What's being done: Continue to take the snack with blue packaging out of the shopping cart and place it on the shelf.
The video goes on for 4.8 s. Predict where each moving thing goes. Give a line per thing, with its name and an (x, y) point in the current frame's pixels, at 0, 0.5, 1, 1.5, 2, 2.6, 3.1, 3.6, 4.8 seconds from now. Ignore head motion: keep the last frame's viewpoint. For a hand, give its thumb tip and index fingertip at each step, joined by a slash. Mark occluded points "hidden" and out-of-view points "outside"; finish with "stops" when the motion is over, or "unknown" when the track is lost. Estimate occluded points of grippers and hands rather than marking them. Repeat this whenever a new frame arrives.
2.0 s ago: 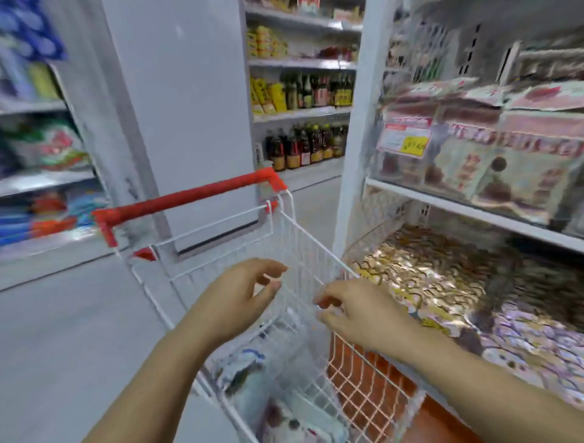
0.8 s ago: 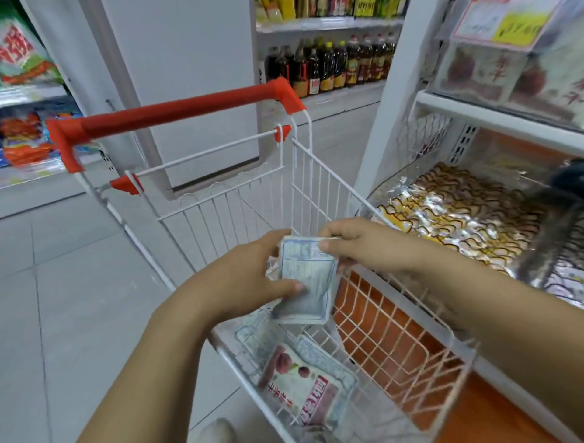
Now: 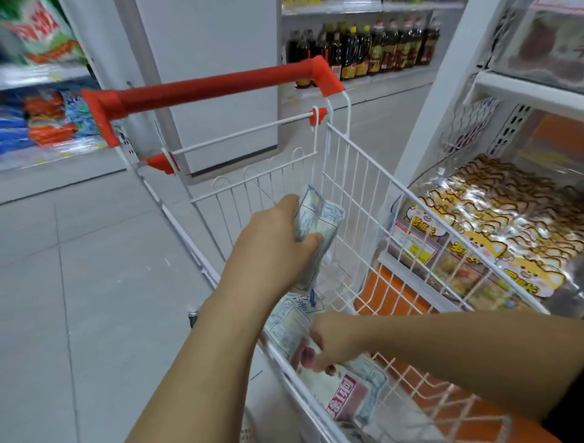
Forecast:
blue and white plum snack packet: (315, 233) (314, 236) (314, 233) (365, 233) outside hidden hidden outside outside
blue and white plum snack packet: (365, 382) (365, 382) (367, 350) (550, 256) hidden hidden hidden hidden hidden
red and white dried bayberry packet: (330, 382) (343, 363) (357, 344) (371, 324) (371, 324) hidden hidden hidden hidden
left hand: (318, 234)/(304, 224) (316, 234)/(301, 228) (314, 233)/(300, 227) (378, 216)/(386, 216) outside unknown
right hand: (313, 370)/(322, 361) (336, 335)/(323, 313) (339, 351)/(343, 340) (493, 253)/(508, 270) outside unknown

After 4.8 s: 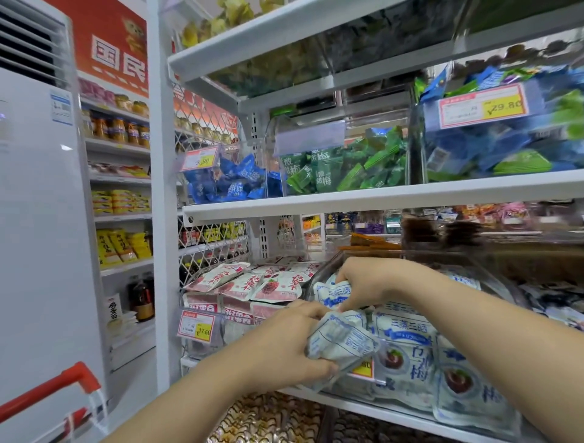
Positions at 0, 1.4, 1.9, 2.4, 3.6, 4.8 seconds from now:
blue and white plum snack packet: (339, 345) (325, 280) (324, 283) (318, 284) (446, 267) (423, 278)
blue and white plum snack packet: (333, 292) (358, 285) (361, 290) hidden hidden hidden
left hand: (342, 366)/(345, 316) (348, 283)/(356, 267) (342, 287)/(348, 280) (336, 285)/(342, 268) (421, 310)/(412, 275) (436, 330)/(418, 331)
right hand: (332, 312)/(346, 306) (356, 303)/(370, 321) (344, 298)/(346, 296) (337, 308)/(340, 295) (471, 246)/(464, 250) (453, 278)/(452, 261)

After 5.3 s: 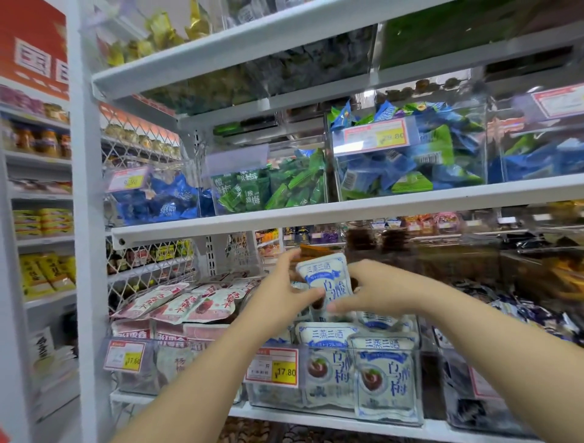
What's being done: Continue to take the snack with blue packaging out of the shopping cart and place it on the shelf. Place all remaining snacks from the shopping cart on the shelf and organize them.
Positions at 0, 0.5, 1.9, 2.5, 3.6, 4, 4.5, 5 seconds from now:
blue and white plum snack packet: (326, 281) (328, 300) (306, 312) hidden hidden hidden hidden hidden
left hand: (324, 290)/(310, 255) (317, 295)/(317, 294) (299, 315)/(299, 296) (255, 338)/(263, 311) outside outside outside outside
right hand: (323, 311)/(327, 300) (328, 312)/(341, 301) (308, 334)/(323, 338) (292, 347)/(283, 338) outside outside outside outside

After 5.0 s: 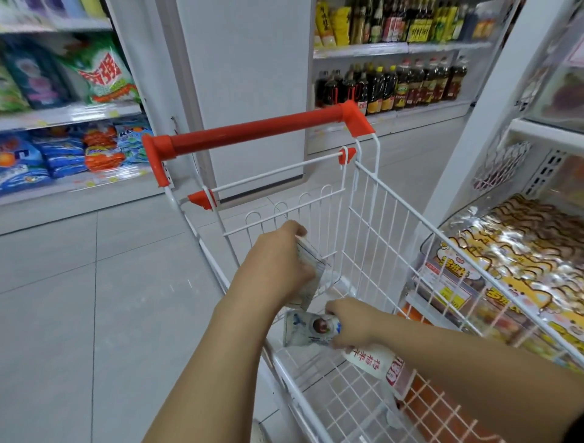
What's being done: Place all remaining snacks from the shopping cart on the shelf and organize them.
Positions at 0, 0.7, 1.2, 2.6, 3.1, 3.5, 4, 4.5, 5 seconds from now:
blue and white plum snack packet: (308, 274) (354, 280) hidden hidden hidden hidden hidden hidden hidden
blue and white plum snack packet: (312, 329) (427, 269) (369, 328) hidden hidden hidden hidden hidden hidden
left hand: (304, 262)/(307, 224) (372, 230)/(379, 251) (356, 282)/(347, 296) unknown
right hand: (334, 347)/(333, 326) (410, 298)/(397, 280) outside unknown

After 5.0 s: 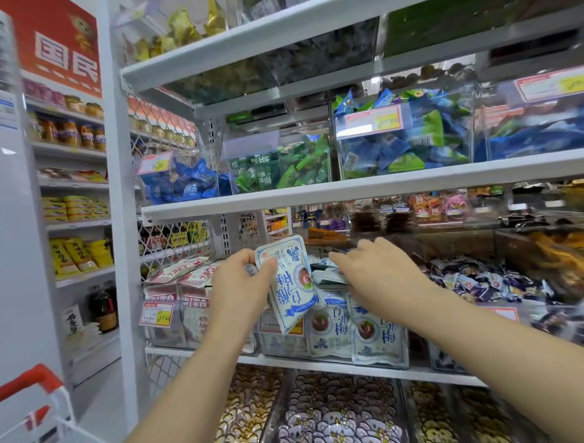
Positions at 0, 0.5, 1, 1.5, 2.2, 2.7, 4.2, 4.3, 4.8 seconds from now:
blue and white plum snack packet: hidden hidden hidden hidden (267, 257) (298, 266) hidden hidden hidden
blue and white plum snack packet: (288, 281) (292, 280) (299, 277) (302, 274) (308, 246) (323, 268) (288, 264) hidden hidden
blue and white plum snack packet: (330, 270) (363, 274) (364, 271) hidden hidden hidden hidden hidden hidden
left hand: (273, 256)/(273, 272) (274, 256)/(274, 273) (281, 252)/(282, 268) (282, 252)/(284, 267) (269, 255)/(253, 239) (279, 280)/(295, 258) (276, 276)/(284, 257) (248, 303)/(256, 284) outside
right hand: (349, 276)/(327, 254) (399, 274)/(380, 280) (344, 298)/(348, 269) (327, 284)/(329, 230) (333, 252)/(305, 236) (353, 267)/(316, 273) (280, 278)/(282, 250) (247, 307)/(246, 285) outside

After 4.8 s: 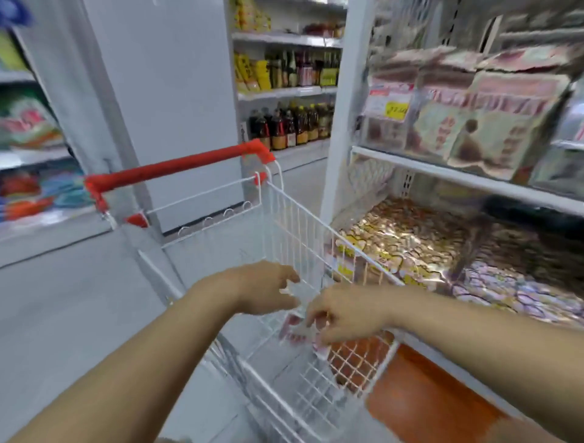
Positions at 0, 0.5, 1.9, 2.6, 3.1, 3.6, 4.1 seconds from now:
red and white dried bayberry packet: (304, 332) hidden (475, 127) (471, 21) (438, 85) (437, 94) (434, 105)
left hand: (300, 300)/(301, 279) (273, 290)/(279, 273) (425, 145)/(450, 126) (399, 97)/(423, 97) (392, 107)/(411, 93) (417, 92)/(405, 101) (411, 87)/(387, 106)
right hand: (316, 338)/(304, 324) (301, 353)/(285, 327) (475, 123)/(470, 122) (467, 34)/(496, 23) (432, 85)/(449, 68) (432, 91)/(451, 70) (435, 97)/(448, 83)

